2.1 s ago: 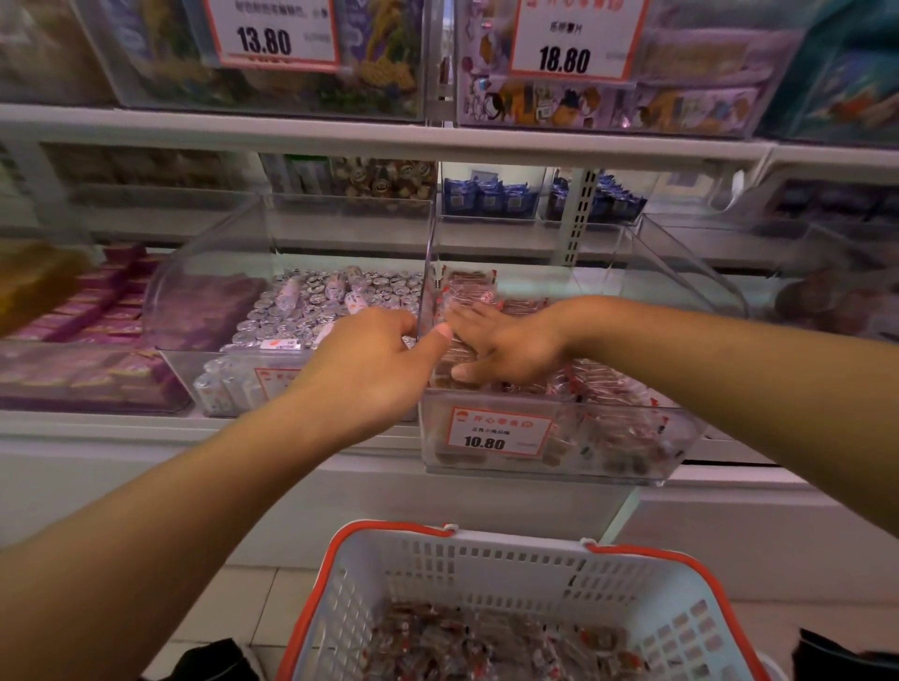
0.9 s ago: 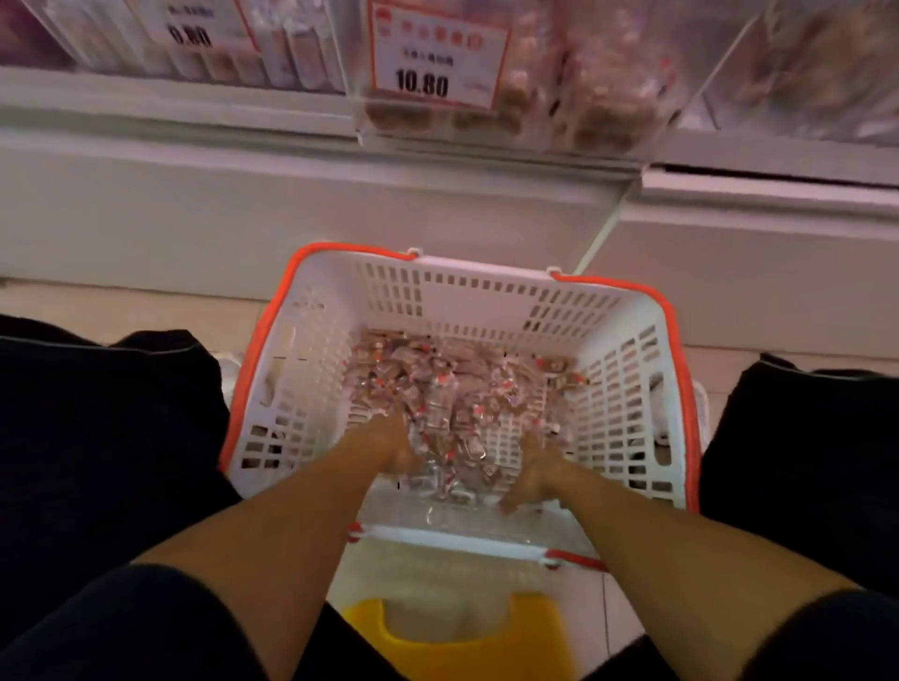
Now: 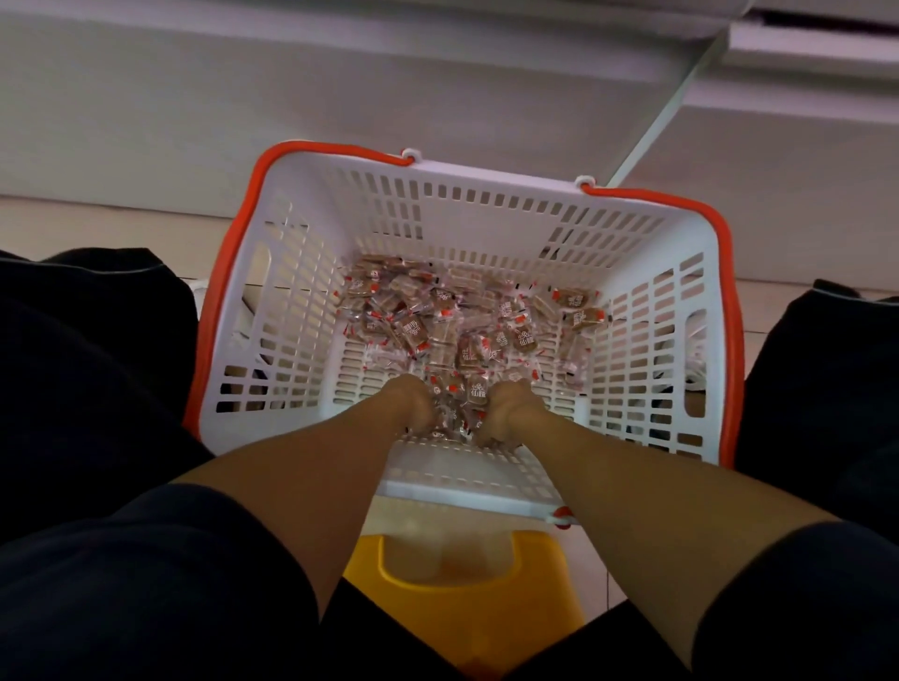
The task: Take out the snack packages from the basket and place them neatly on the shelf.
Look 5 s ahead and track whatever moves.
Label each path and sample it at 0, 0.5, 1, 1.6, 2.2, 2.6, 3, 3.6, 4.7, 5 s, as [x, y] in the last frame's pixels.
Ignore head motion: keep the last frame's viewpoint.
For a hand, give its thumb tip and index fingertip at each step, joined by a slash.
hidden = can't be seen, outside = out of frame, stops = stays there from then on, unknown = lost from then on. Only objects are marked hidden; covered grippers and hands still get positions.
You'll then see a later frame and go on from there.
bunch of clear-wrapped brown snacks: [457, 411] [456, 420] [462, 404] outside hidden hidden outside hidden outside outside
left hand: [437, 405]/[426, 407] [426, 405]/[421, 408] [436, 395]/[437, 391] outside unknown
right hand: [473, 436]/[495, 411] [476, 450]/[496, 437] [488, 425]/[504, 419] outside outside unknown

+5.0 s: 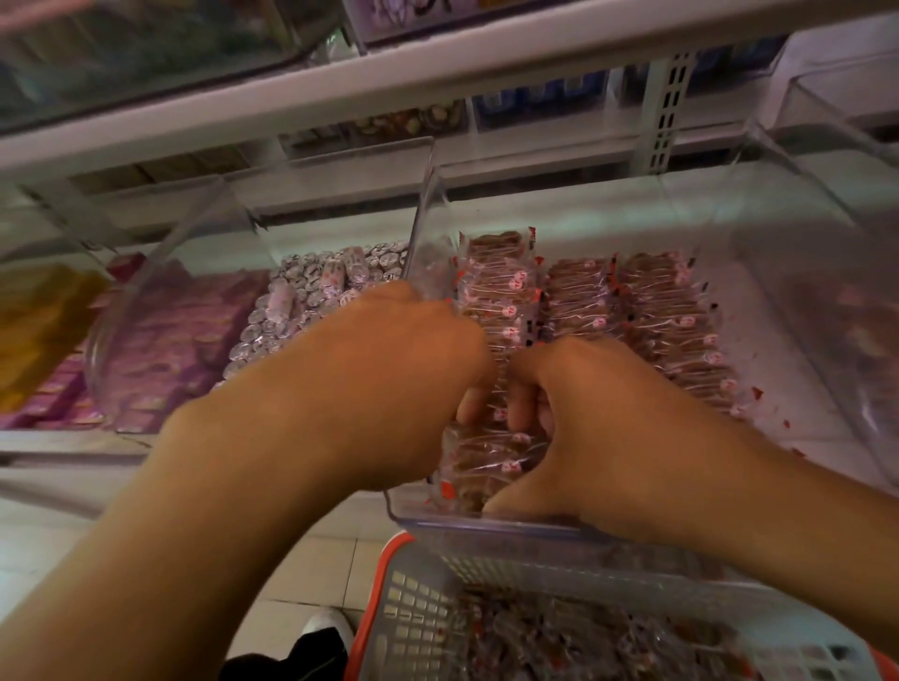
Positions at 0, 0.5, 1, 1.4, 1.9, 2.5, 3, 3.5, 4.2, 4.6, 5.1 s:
left hand: [456, 408]/[501, 388] [502, 503]/[479, 419] [489, 530]/[455, 423] [466, 512]/[475, 436] [477, 471]/[489, 428] outside outside outside outside outside outside
right hand: [473, 538]/[514, 440] [527, 436]/[557, 434] [503, 467]/[524, 466] [520, 483]/[528, 480] [557, 429]/[605, 448] outside outside outside outside outside outside

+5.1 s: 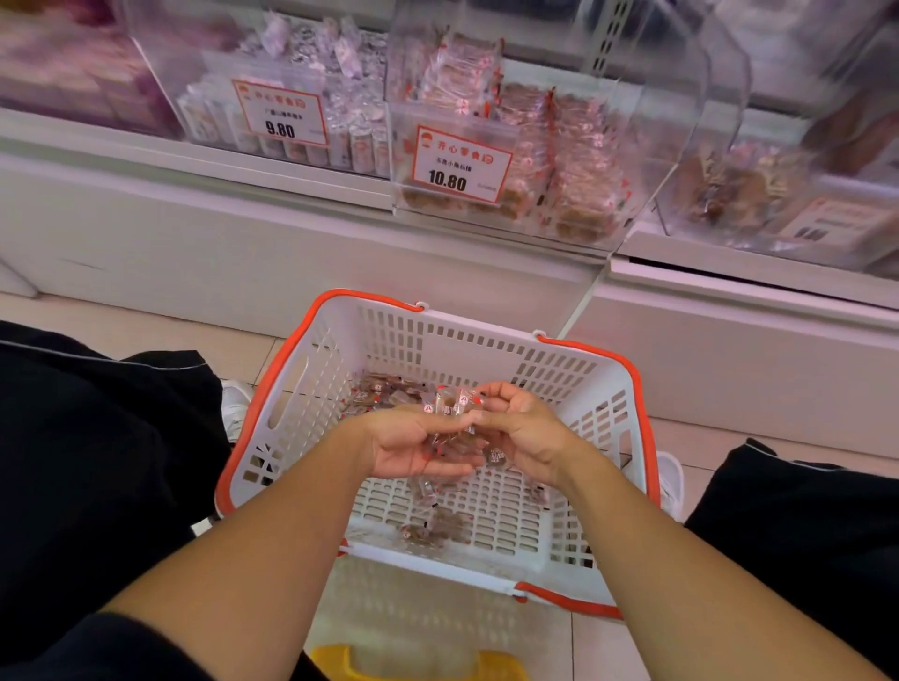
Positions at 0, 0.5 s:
bunch of clear-wrapped brown snacks: [457, 425] [529, 219]
left hand: [478, 425]/[487, 431] [512, 306]/[523, 270]
right hand: [466, 420]/[469, 398] [512, 259]/[507, 197]

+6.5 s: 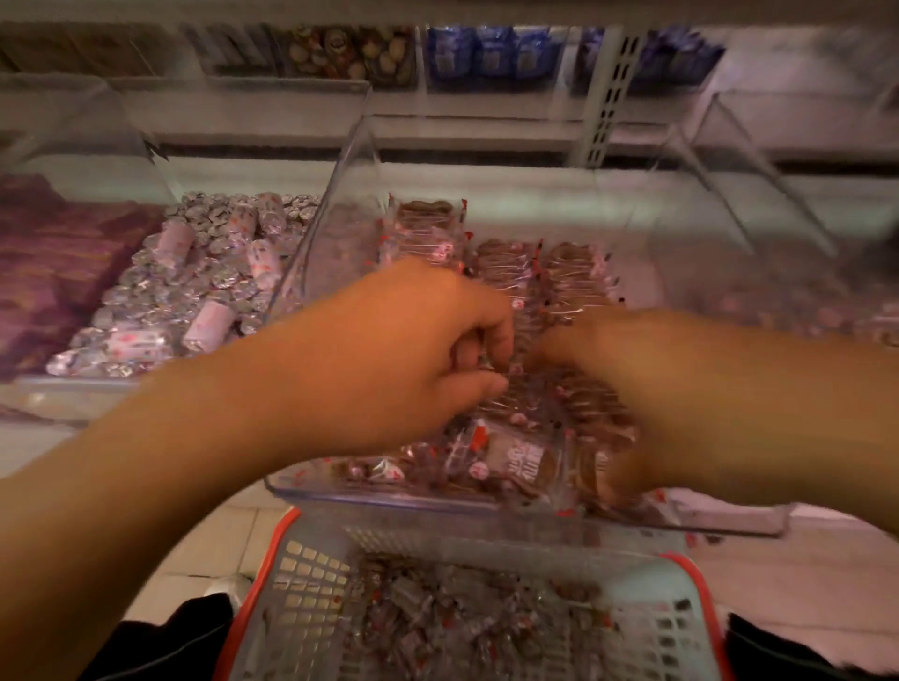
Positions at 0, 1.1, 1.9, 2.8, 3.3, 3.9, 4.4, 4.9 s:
bunch of clear-wrapped brown snacks: [527, 407] [482, 429] [482, 429] [482, 429] [482, 429] [482, 429] [482, 429] hidden
clear-wrapped brown snack packet: [511, 456] [553, 322] [502, 221] stops
left hand: [522, 395]/[510, 376] [505, 265]/[498, 271] [404, 342]/[389, 346] [416, 331]/[393, 337] [421, 330]/[398, 330] [420, 330]/[400, 334] [408, 403]/[383, 398] outside/[369, 638]
right hand: [565, 483]/[575, 412] [537, 346]/[551, 332] [513, 205]/[549, 231] [535, 218]/[523, 200] [522, 206]/[514, 183] [512, 212]/[515, 199] [502, 269]/[501, 263] outside/[542, 646]

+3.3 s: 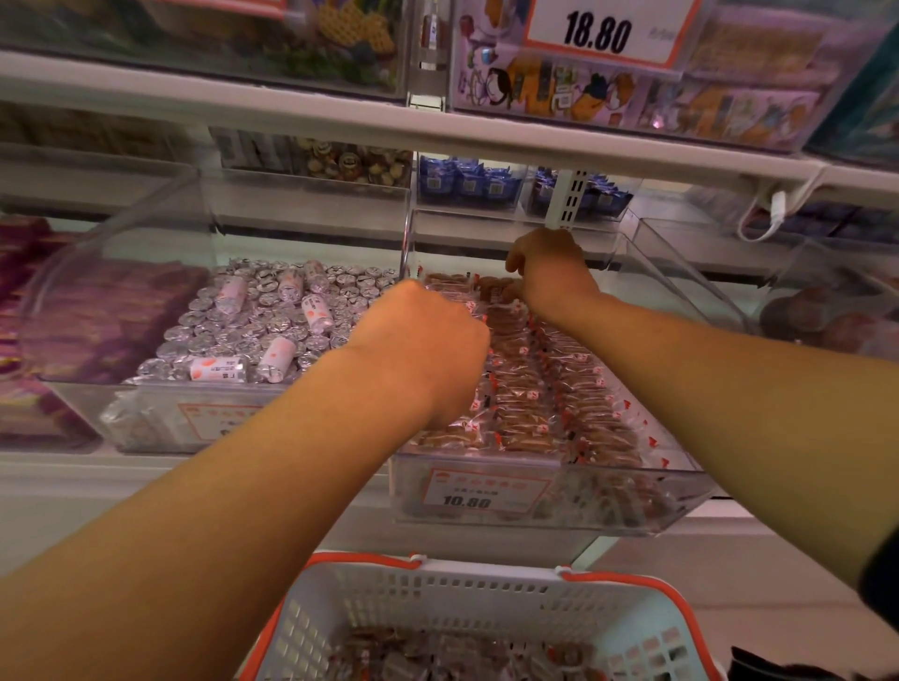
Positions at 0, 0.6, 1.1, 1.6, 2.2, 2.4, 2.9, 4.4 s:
left hand: [474, 351]/[452, 354] [474, 350]/[453, 356] [516, 365]/[482, 375] outside outside outside outside outside
right hand: [520, 280]/[513, 263] [512, 283]/[514, 275] [538, 305]/[536, 302] outside outside/[497, 674] outside outside outside

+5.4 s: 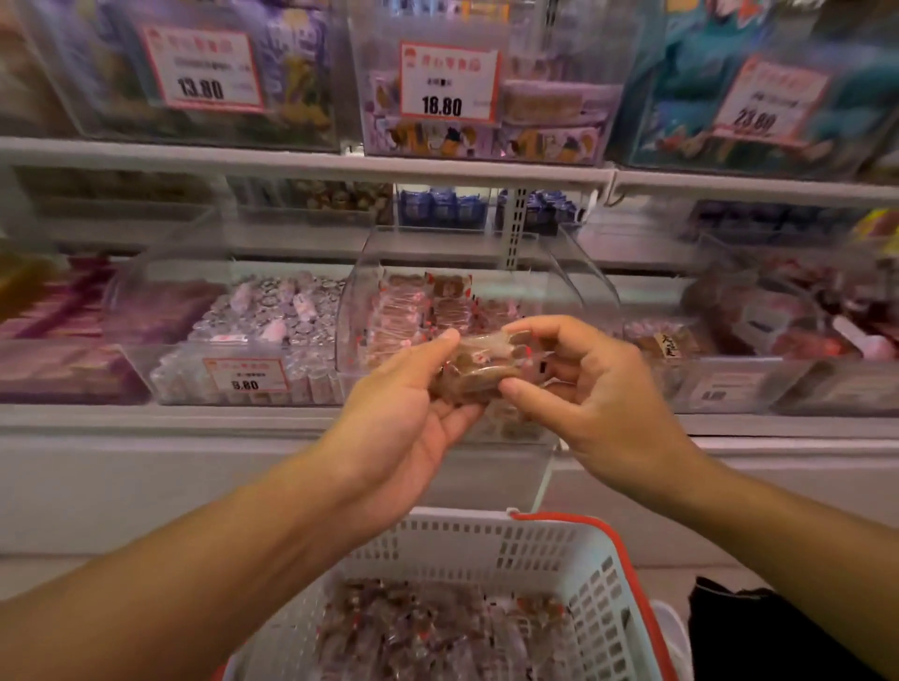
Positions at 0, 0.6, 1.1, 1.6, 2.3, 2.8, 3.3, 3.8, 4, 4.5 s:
stack of clear-wrapped brown snacks: [489, 365] [483, 369] [478, 359] [474, 284] [446, 294] [450, 301] [450, 301] hidden hidden hidden
left hand: [453, 337]/[487, 342] [475, 332]/[465, 315] [404, 302]/[477, 315] [404, 326]/[406, 320] [405, 337]/[388, 346] [409, 337]/[407, 338] [435, 473]/[411, 482] [396, 670]/[326, 678] [405, 663]/[363, 671] outside
right hand: [500, 389]/[499, 337] [458, 400]/[458, 335] [458, 389]/[469, 333] [471, 300]/[488, 284] [451, 297]/[449, 276] [462, 298]/[451, 252] [462, 506]/[464, 512] [472, 676]/[548, 626] outside/[501, 613] [454, 657]/[463, 643]

